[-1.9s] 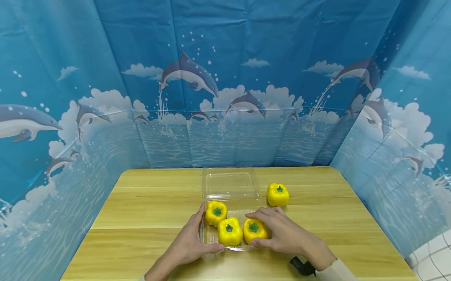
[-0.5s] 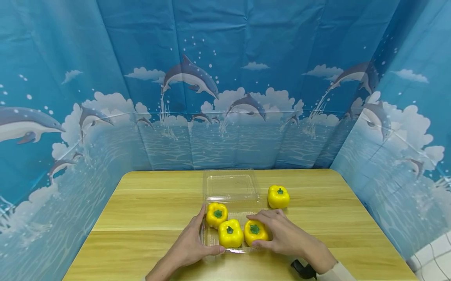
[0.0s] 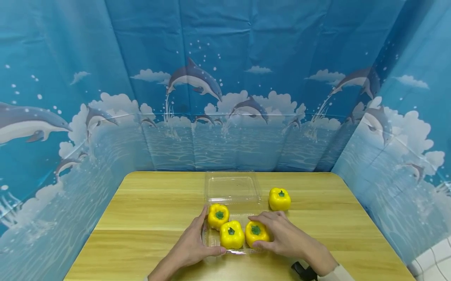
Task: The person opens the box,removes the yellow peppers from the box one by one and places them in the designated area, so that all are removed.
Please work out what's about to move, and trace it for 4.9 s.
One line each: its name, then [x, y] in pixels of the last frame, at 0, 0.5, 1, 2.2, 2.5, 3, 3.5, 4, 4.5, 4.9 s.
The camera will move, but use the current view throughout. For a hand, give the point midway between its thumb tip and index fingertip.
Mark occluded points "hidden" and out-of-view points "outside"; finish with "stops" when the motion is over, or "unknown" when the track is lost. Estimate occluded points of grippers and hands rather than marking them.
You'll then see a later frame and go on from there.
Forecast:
yellow bell pepper: [257, 234] [258, 231] [263, 225] [282, 217] [285, 218] [284, 222] stops
right hand: [257, 231] [258, 228] [265, 221] [285, 213] [287, 214] [287, 219] stops

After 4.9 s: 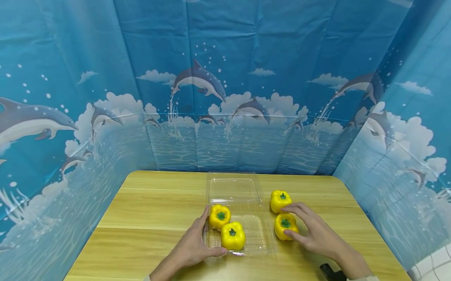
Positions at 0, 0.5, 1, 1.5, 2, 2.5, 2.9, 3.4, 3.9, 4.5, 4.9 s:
yellow bell pepper: [233, 236] [233, 236] [233, 236] [233, 236] [233, 236] [233, 236] [233, 236] [233, 236] [233, 236] [239, 228] [251, 214]
right hand: [288, 221] [284, 220] [275, 223] [264, 227] [253, 230] [246, 232] [241, 232] [237, 233] [236, 234] [242, 224] [255, 211]

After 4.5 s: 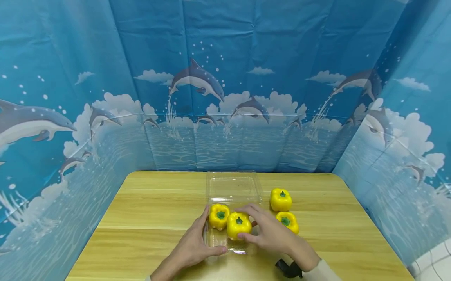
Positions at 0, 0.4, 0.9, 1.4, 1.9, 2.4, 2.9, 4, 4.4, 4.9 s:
yellow bell pepper: [239, 226] [251, 212] [275, 195] [301, 182] [309, 189] [304, 199] stops
right hand: [242, 223] [254, 209] [280, 191] [308, 179] [314, 185] [309, 194] [309, 197] [308, 188] [295, 186] [267, 194]

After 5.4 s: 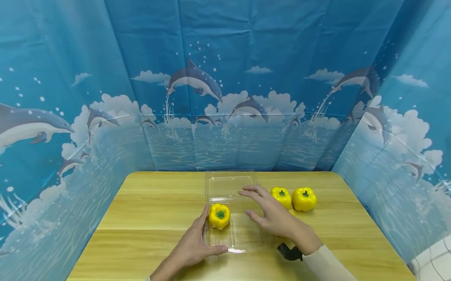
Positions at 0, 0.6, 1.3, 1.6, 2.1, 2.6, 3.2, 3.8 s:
yellow bell pepper: [219, 216] [219, 216] [219, 216] [220, 217] [220, 217] [223, 222] [241, 216] [271, 206]
right hand: [248, 202] [235, 208] [224, 213] [223, 214] [222, 216] [224, 221] [242, 215] [271, 205]

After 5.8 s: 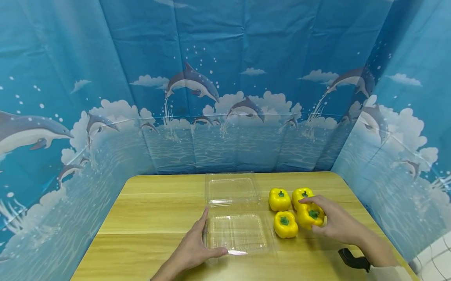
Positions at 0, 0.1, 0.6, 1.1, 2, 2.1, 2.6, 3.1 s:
right hand: [311, 214] [311, 216] [311, 221] [313, 223] [314, 223] [314, 223] [315, 223] [319, 223]

